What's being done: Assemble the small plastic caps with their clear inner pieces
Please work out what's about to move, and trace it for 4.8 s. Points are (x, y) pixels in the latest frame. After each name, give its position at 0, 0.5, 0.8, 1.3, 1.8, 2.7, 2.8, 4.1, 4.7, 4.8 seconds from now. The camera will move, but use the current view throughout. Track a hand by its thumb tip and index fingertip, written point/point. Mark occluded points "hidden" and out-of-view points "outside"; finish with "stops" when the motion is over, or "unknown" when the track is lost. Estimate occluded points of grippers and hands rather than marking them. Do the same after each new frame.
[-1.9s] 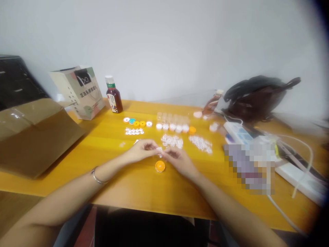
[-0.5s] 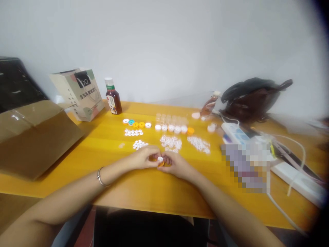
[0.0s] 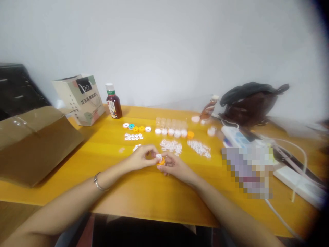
clear plastic cover: (158, 122) (158, 122) (158, 122) (157, 139) (160, 152) (159, 156) (158, 156) (161, 154) stops
left hand: (159, 161)/(157, 159) (158, 123)/(158, 116) (160, 120)/(159, 119) (155, 141)/(156, 134) (159, 156)/(160, 148) (159, 159)/(157, 153) (159, 160)/(156, 154) (157, 156)/(160, 148) (155, 152)/(163, 147) (154, 151)/(161, 145)
right hand: (158, 167)/(159, 161) (157, 166)/(157, 161) (157, 166)/(157, 161) (159, 164)/(157, 158) (158, 164)/(157, 159) (156, 167)/(155, 164) (156, 167)/(155, 163) (159, 164)/(159, 166) stops

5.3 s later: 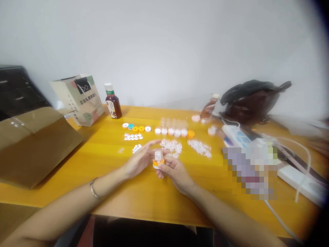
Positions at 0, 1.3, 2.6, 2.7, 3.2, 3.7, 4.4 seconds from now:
left hand: (151, 148)/(162, 143) (154, 153)/(159, 142) (157, 157)/(162, 151) (157, 160)/(164, 152) (157, 163)/(167, 158) (160, 159)/(162, 157) (157, 166)/(167, 162)
right hand: (158, 165)/(157, 167) (158, 164)/(158, 166) (158, 165)/(159, 167) (160, 163)/(159, 165) (164, 161)/(157, 169) (161, 160)/(156, 163) (162, 166)/(156, 164)

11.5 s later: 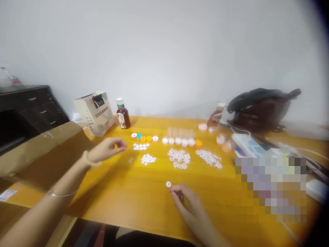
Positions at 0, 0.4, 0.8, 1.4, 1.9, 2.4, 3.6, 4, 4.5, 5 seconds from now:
large white round cap base: (134, 135) (134, 135) (134, 135) (134, 135) (134, 135) (134, 135) (167, 179) stops
left hand: (127, 151)/(126, 150) (132, 157)/(131, 158) (131, 157)/(131, 159) (165, 180)/(166, 180) (144, 181)/(146, 182) (135, 138)/(133, 134) (169, 187)/(170, 176) (169, 189)/(169, 175) (143, 179)/(143, 179) (142, 182)/(144, 182)
right hand: (173, 194)/(171, 198) (173, 192)/(171, 196) (173, 191)/(171, 196) (170, 189)/(170, 182) (168, 180)/(168, 178) (169, 181)/(168, 179) (171, 186)/(170, 176) (170, 183)/(170, 177) (171, 181)/(171, 176) (170, 179)/(171, 177)

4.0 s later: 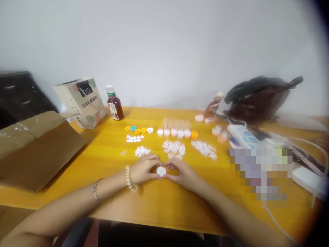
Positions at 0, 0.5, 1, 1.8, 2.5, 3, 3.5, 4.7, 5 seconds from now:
left hand: (164, 180)/(163, 167) (136, 171)/(137, 171) (136, 174)/(138, 175) (159, 173)/(160, 172) (161, 172)/(165, 169) (161, 172)/(162, 170) (161, 172)/(163, 171) (155, 173)/(163, 168) (156, 173)/(162, 168)

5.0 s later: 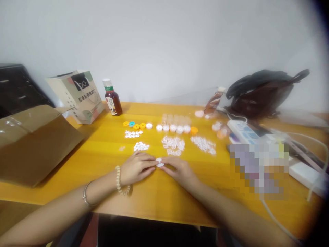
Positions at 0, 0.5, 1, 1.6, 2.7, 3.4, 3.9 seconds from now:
left hand: (154, 168)/(161, 163) (154, 169)/(161, 163) (152, 169)/(159, 164) (143, 150)/(145, 148) (158, 159)/(157, 160) (161, 160)/(159, 160) (153, 165)/(159, 163)

